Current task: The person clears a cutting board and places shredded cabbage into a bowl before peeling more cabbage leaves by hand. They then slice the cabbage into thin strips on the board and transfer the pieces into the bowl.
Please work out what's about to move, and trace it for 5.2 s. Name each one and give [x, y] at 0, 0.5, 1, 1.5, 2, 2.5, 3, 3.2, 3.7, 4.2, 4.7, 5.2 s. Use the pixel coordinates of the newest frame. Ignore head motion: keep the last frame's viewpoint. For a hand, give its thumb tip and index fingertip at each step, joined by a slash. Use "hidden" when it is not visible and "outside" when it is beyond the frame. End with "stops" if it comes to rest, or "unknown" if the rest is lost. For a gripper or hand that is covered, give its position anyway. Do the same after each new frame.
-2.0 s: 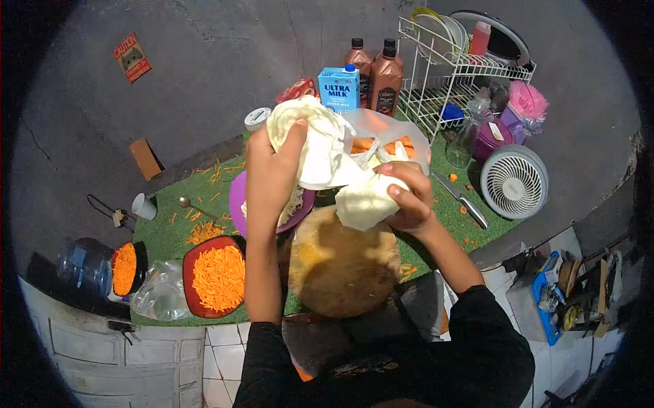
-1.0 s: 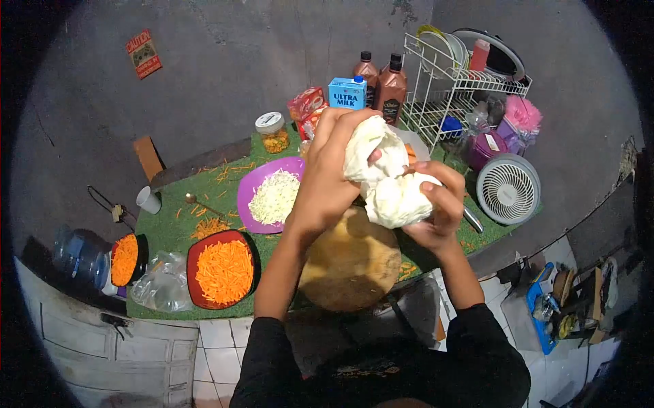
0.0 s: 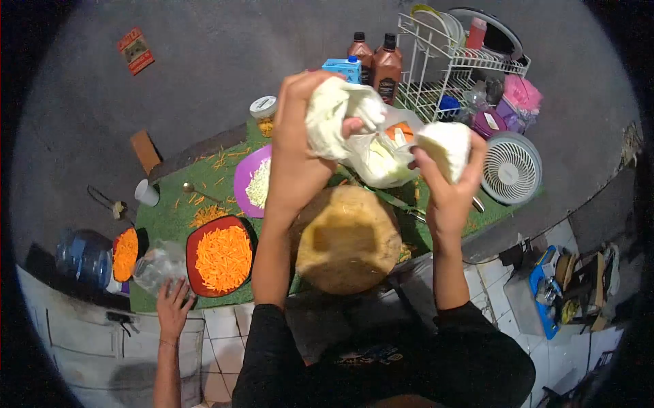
bunch of cabbage leaves: [339, 114] [302, 102] [300, 108] [315, 109] [342, 111] [384, 129] [344, 233] [345, 237] [347, 242] stops
inner cabbage wedge: [445, 148] [391, 110] [408, 131] [391, 132] [401, 140] stops
left hand: [363, 122]/[327, 76] [333, 107]/[291, 65] [330, 114]/[287, 66] [338, 117]/[301, 65] [365, 131]/[326, 73] [391, 158]/[381, 107] [342, 246]/[339, 214] [335, 250]/[343, 222] [331, 245]/[343, 222] [339, 247]/[342, 224] [343, 243]/[339, 225] [348, 245]/[341, 232]
right hand: [420, 151]/[458, 129] [382, 124]/[398, 102] [397, 141]/[415, 120] [393, 133]/[401, 114] [425, 166]/[432, 133] [520, 387]/[499, 393] [501, 399]/[481, 404] [497, 392]/[477, 399] [361, 238]/[353, 225] [355, 240]/[348, 227] [355, 242]/[351, 219] [355, 247]/[346, 223]

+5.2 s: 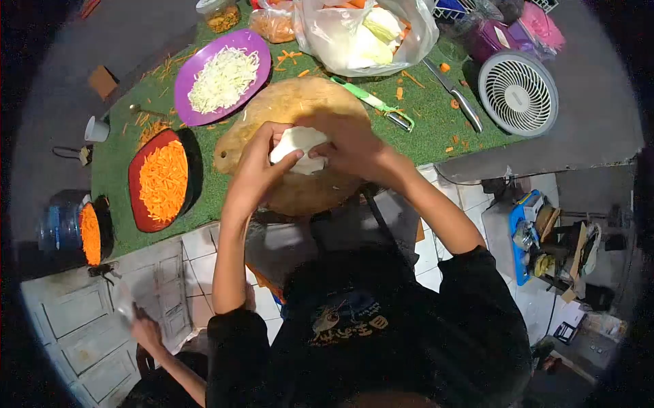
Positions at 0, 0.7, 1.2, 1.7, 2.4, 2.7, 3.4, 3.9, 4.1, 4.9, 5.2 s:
bunch of cabbage leaves: [300, 149] [299, 144] [300, 149] [302, 155] [299, 158] [300, 159] [286, 160] [305, 153] [308, 153] stops
left hand: [300, 153]/[292, 136] [299, 151]/[287, 132] [297, 154]/[289, 134] [289, 165]/[295, 146] [287, 170]/[293, 144] [288, 162]/[288, 144] [286, 164]/[281, 148] [289, 170]/[291, 139] [286, 173]/[292, 141] [276, 155]/[275, 133] [302, 157]/[296, 147]
right hand: [313, 156]/[301, 124] [305, 147]/[299, 121] [310, 151]/[303, 126] [286, 119]/[296, 122] [292, 121]/[289, 119] [284, 135]/[288, 125] [290, 126]/[286, 126] [311, 113]/[298, 108] [312, 106]/[306, 100] [293, 180]/[318, 158] [297, 177]/[317, 154]

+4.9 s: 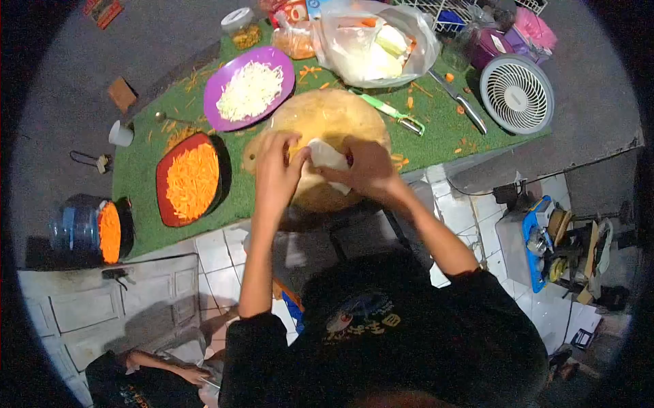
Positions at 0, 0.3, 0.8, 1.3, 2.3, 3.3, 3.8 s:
bunch of cabbage leaves: [327, 161] [331, 157] [337, 160] [332, 167] [344, 161] stops
left hand: [303, 155]/[302, 136] [327, 155]/[321, 148] [338, 170]/[333, 147] [334, 170]/[328, 157] [347, 166]/[340, 154] [346, 162]/[344, 152] [344, 160]/[339, 154]
right hand: [319, 176]/[341, 159] [322, 173]/[340, 154] [342, 185]/[349, 175] [346, 168]/[345, 151] [343, 164]/[349, 152] [400, 150]/[399, 126] [463, 120]/[467, 111]

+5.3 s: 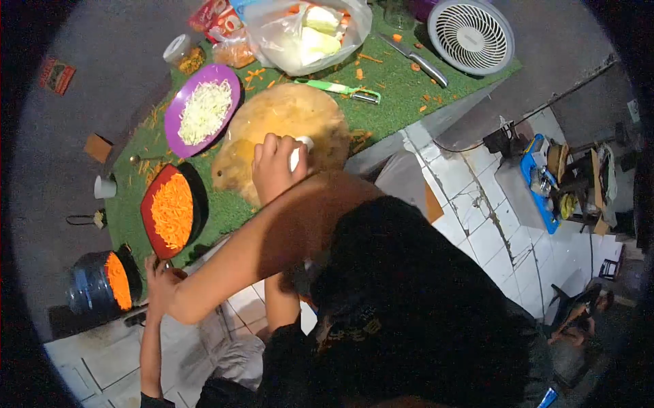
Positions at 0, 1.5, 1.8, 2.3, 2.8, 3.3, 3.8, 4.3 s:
large steel chef's knife: hidden [118, 292] [299, 111] [326, 147] [318, 154] [313, 149] [306, 142] [308, 148]
right hand: [199, 299]/[186, 293] [195, 323]/[146, 285] [359, 216]/[325, 135] [370, 202]/[356, 164] [368, 216]/[349, 184] [354, 209]/[340, 173] [344, 199]/[329, 173] [343, 211]/[327, 178]

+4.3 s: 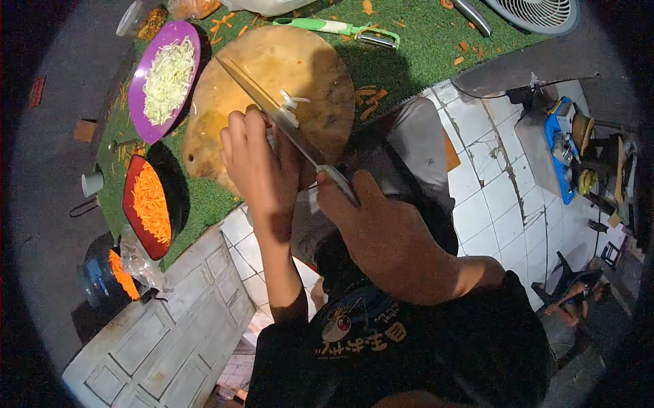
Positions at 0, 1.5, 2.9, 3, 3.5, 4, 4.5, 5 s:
bunch of cabbage leaves: [275, 133] [270, 134] [271, 133] [271, 135] [268, 136] [266, 135] [268, 143] [212, 148]
large steel chef's knife: [288, 131] [276, 112] [280, 123] [277, 123] [267, 118] [265, 115] [311, 98] [308, 126]
left hand: [278, 127]/[266, 123] [276, 130]/[264, 130] [275, 132]/[263, 132] [274, 132]/[263, 132] [275, 135]/[261, 134] [271, 133]/[260, 132] [276, 144]/[251, 130] [226, 152]/[199, 139]
right hand: [345, 221]/[319, 179] [326, 205]/[310, 161] [325, 213]/[311, 171] [320, 207]/[305, 167] [316, 212]/[304, 170] [306, 187]/[292, 151] [405, 157]/[392, 123] [398, 129]/[376, 110]

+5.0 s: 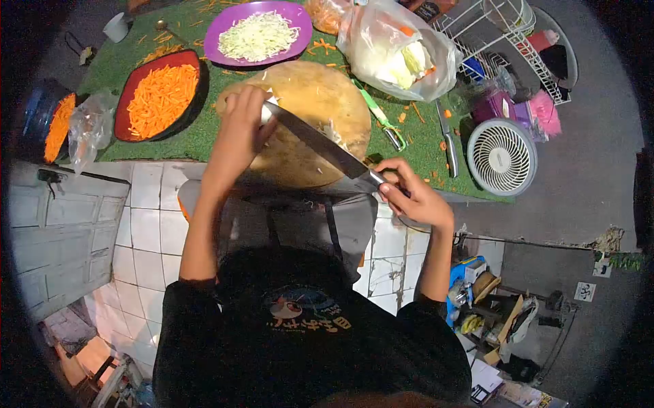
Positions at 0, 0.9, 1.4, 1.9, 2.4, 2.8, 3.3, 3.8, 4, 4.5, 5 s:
bunch of cabbage leaves: [267, 110] [267, 106] [273, 108] [277, 114] [277, 113] [273, 116] [277, 114] [273, 117] [271, 118] [272, 119] [263, 123]
large steel chef's knife: [333, 153] [368, 144] [368, 82] [296, 105] [284, 122] [284, 109] [288, 115] [278, 134] [276, 136] [283, 126] [280, 133]
left hand: [269, 122]/[269, 97] [276, 113]/[262, 95] [279, 118]/[272, 101] [276, 113]/[270, 106] [276, 112]/[273, 104] [274, 114]/[272, 108] [271, 119]/[275, 103] [270, 119]/[269, 107] [271, 119]/[266, 109] [271, 116]/[271, 106] [269, 119]/[262, 114]
right hand: [382, 190]/[376, 173] [424, 169]/[412, 154] [399, 145]/[395, 121] [306, 158]/[316, 132] [291, 189]/[294, 152] [284, 175]/[287, 144] [293, 188]/[299, 155] [289, 208]/[291, 177] [285, 209]/[281, 178] [290, 197]/[294, 166] [287, 218]/[292, 183]

